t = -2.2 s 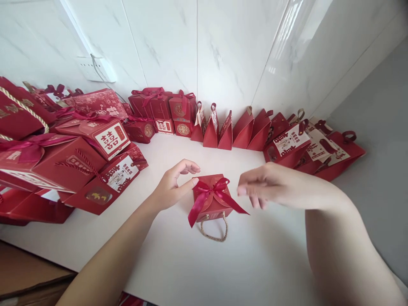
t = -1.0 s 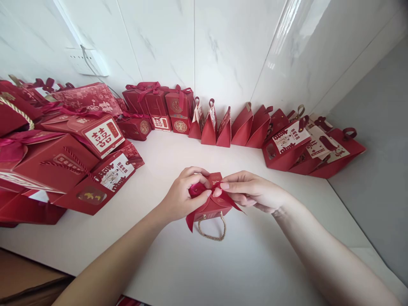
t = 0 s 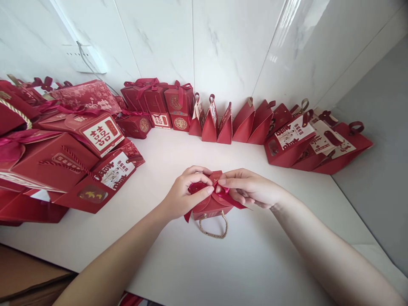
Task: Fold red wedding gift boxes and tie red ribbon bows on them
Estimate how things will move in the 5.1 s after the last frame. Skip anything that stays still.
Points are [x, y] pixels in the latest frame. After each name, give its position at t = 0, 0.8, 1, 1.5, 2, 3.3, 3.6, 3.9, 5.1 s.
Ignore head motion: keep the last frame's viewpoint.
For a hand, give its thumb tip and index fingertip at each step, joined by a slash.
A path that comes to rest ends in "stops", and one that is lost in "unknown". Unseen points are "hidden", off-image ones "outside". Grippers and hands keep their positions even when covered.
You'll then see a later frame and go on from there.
red gift box with ribbon bow and rope handle: [210, 197] [209, 196] [208, 195] [207, 195] [208, 196] [209, 198] [209, 191] [204, 190] [199, 191]
left hand: [211, 188]/[214, 190] [206, 184]/[208, 187] [205, 182]/[206, 186] [207, 181]/[208, 185] [206, 181]/[208, 185] [194, 190]/[200, 182] [194, 176]/[190, 183] [191, 171]/[185, 181] [184, 198]/[171, 207]
right hand: [219, 181]/[221, 194] [219, 178]/[216, 184] [217, 177]/[208, 176] [218, 193]/[219, 190] [220, 178]/[224, 180] [223, 197]/[210, 198] [213, 204]/[205, 179] [211, 209]/[203, 174] [208, 195]/[205, 182]

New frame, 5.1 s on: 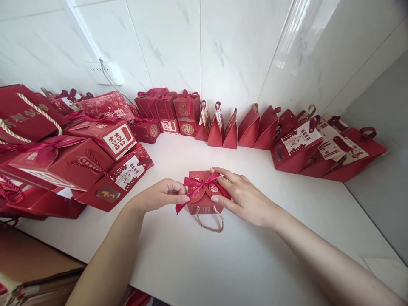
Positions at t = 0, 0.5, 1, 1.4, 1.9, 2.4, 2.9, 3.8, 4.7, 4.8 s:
left hand: [191, 199]/[179, 207] [187, 207]/[176, 212] [201, 183]/[201, 181] [205, 185]/[204, 187] [204, 186]/[204, 187] [204, 186]/[203, 187] [204, 187]/[204, 188] [188, 174]/[190, 172] [191, 183]/[185, 190] [191, 184]/[183, 192]
right hand: [214, 197]/[211, 185] [213, 199]/[209, 186] [213, 200]/[208, 184] [214, 196]/[209, 186] [216, 192]/[210, 183] [223, 189]/[232, 193] [222, 205]/[234, 226] [235, 185]/[236, 193] [218, 179]/[226, 187] [218, 179]/[227, 187]

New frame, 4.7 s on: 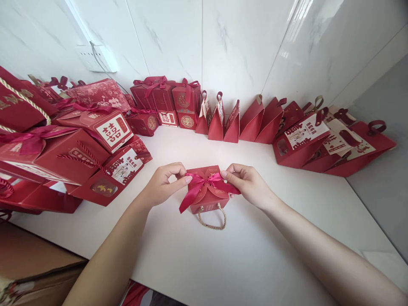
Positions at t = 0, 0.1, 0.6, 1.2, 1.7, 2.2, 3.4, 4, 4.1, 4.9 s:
left hand: [191, 177]/[184, 185] [190, 179]/[182, 187] [190, 180]/[179, 188] [195, 173]/[186, 185] [184, 164]/[180, 176] [207, 180]/[206, 176] [207, 185]/[207, 185] stops
right hand: [220, 173]/[227, 182] [220, 173]/[228, 182] [220, 171]/[228, 182] [223, 169]/[229, 186] [228, 165]/[230, 178] [220, 180]/[217, 179] [223, 182]/[218, 183] [231, 181]/[225, 189] [230, 181]/[226, 189] [220, 184]/[216, 187]

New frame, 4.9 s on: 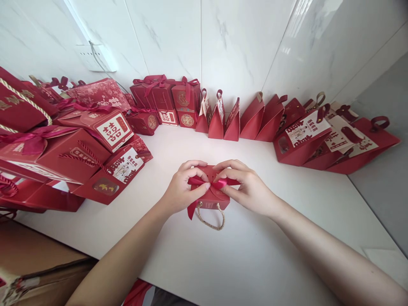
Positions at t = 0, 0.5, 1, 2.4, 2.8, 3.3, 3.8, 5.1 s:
left hand: [208, 184]/[208, 184] [208, 183]/[209, 181] [208, 182]/[210, 183] [203, 176]/[199, 167] [195, 185]/[183, 195] [196, 184]/[185, 189] [204, 187]/[200, 186] [203, 183]/[192, 192]
right hand: [220, 182]/[216, 185] [221, 176]/[217, 187] [223, 185]/[217, 182] [227, 174]/[227, 182] [229, 174]/[227, 177] [232, 177]/[239, 184] [228, 176]/[239, 185] [228, 175]/[239, 187]

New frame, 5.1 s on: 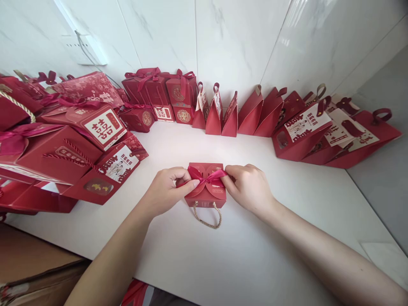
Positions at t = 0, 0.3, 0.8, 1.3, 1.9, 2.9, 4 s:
red gift box with ribbon bow and rope handle: [206, 185] [206, 186] [206, 185] [206, 185] [207, 185] [201, 182] [204, 162]
left hand: [199, 181]/[187, 191] [196, 183]/[185, 192] [197, 184]/[185, 193] [196, 174]/[194, 164] [204, 183]/[205, 183] [189, 209]/[184, 151] [187, 166]/[203, 161]
right hand: [225, 173]/[236, 185] [225, 172]/[237, 184] [224, 173]/[235, 185] [224, 173]/[231, 181] [225, 173]/[234, 186] [211, 208]/[218, 154] [216, 184]/[223, 151]

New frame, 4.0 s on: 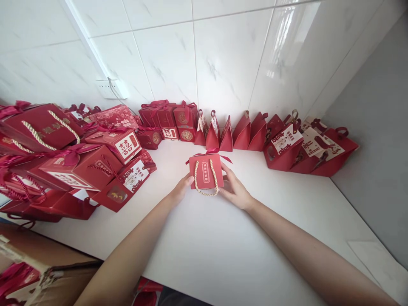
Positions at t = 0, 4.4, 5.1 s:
red gift box with ribbon bow and rope handle: [207, 171] [210, 163] [209, 164]
left hand: [192, 174]/[205, 171] [192, 163]/[205, 162] [193, 163]/[206, 163]

